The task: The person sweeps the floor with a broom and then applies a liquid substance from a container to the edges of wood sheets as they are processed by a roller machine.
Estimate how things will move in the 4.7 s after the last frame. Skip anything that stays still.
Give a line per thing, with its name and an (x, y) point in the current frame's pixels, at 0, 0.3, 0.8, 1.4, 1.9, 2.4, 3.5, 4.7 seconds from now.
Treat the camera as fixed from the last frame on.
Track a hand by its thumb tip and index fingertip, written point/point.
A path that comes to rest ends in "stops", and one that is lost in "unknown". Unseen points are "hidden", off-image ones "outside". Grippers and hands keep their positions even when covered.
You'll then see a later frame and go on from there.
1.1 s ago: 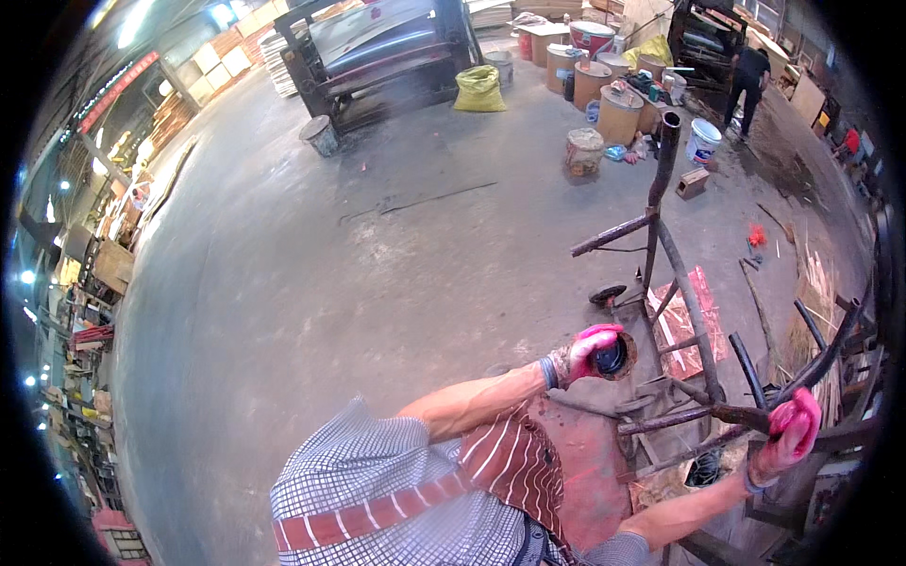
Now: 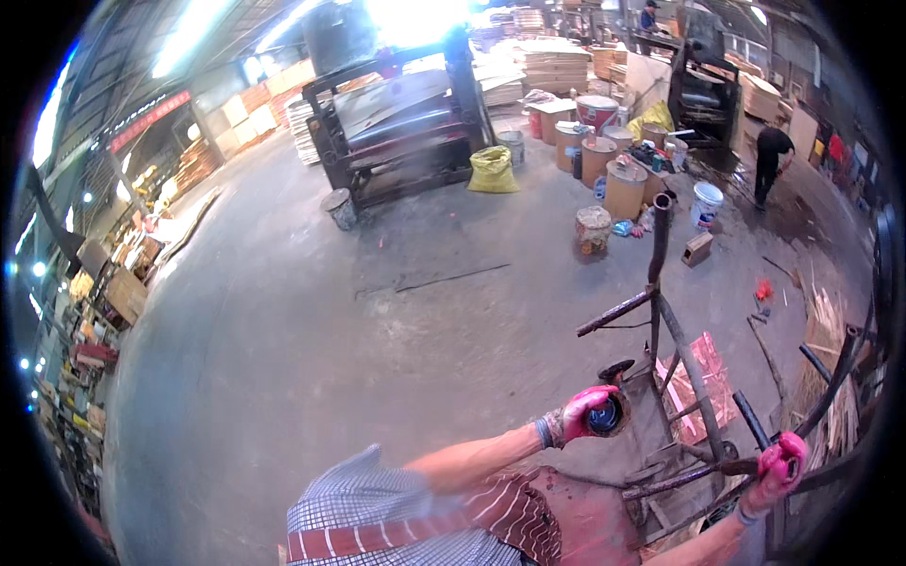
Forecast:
small round container of dark liquid: (606, 413) (594, 412) (589, 413) (585, 413) (595, 415) (592, 417) (549, 370) (496, 201)
left hand: (600, 395)/(615, 390) (588, 392)/(605, 389) (586, 393)/(603, 394) (587, 393)/(602, 394) (590, 395)/(607, 392) (586, 398)/(601, 395) (537, 349)/(557, 350) (480, 198)/(498, 200)
right hand: (778, 454)/(783, 441) (740, 447)/(742, 448) (786, 442)/(807, 435) (753, 457)/(773, 463) (748, 448)/(757, 451) (777, 456)/(778, 467) (698, 471)/(713, 470) (503, 209)/(502, 194)

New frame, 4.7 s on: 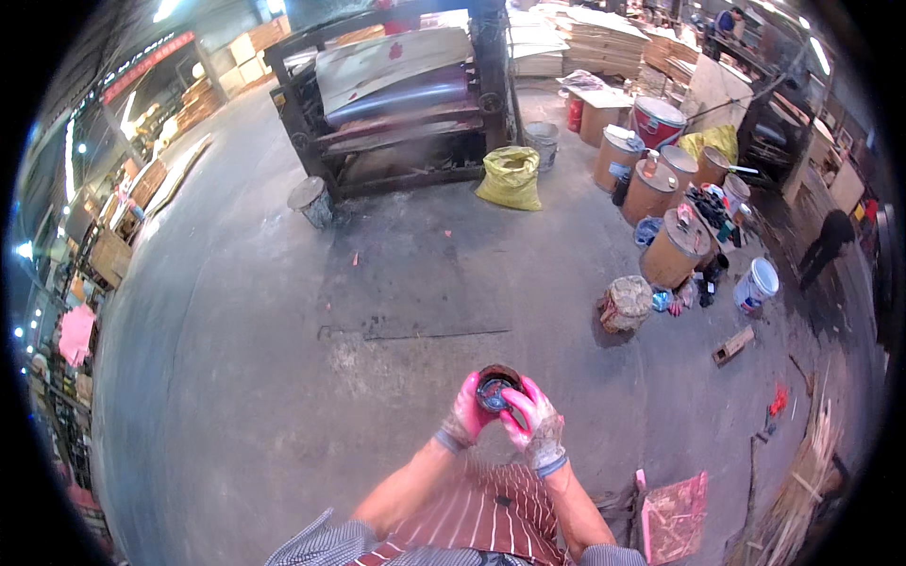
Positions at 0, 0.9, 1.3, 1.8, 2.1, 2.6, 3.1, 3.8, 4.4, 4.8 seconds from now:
small round container of dark liquid: (497, 389) (504, 175) (486, 134) (467, 91) (467, 79) (470, 69) (476, 69) hidden hidden hidden
pale wood veneer sheet with pink patches: (392, 64) (392, 64) (392, 64) (392, 64) (392, 64) (392, 64) (408, 55) (404, 47) (401, 55) (401, 55)
left hand: (472, 372)/(503, 373) (506, 179)/(494, 170) (492, 140)/(472, 134) (458, 132)/(444, 133) (442, 128)/(433, 130) (436, 92)/(437, 97) (436, 58)/(440, 62) (432, 48)/(436, 49) (433, 70)/(438, 71) (426, 126)/(433, 121)
right hand: (505, 413)/(509, 391) (518, 183)/(517, 175) (499, 135)/(496, 131) (474, 93)/(475, 92) (471, 77)/(474, 77) (473, 70)/(476, 69) (478, 70)/(482, 69) (501, 72)/(505, 73) (493, 66)/(500, 64) (485, 71)/(492, 64)

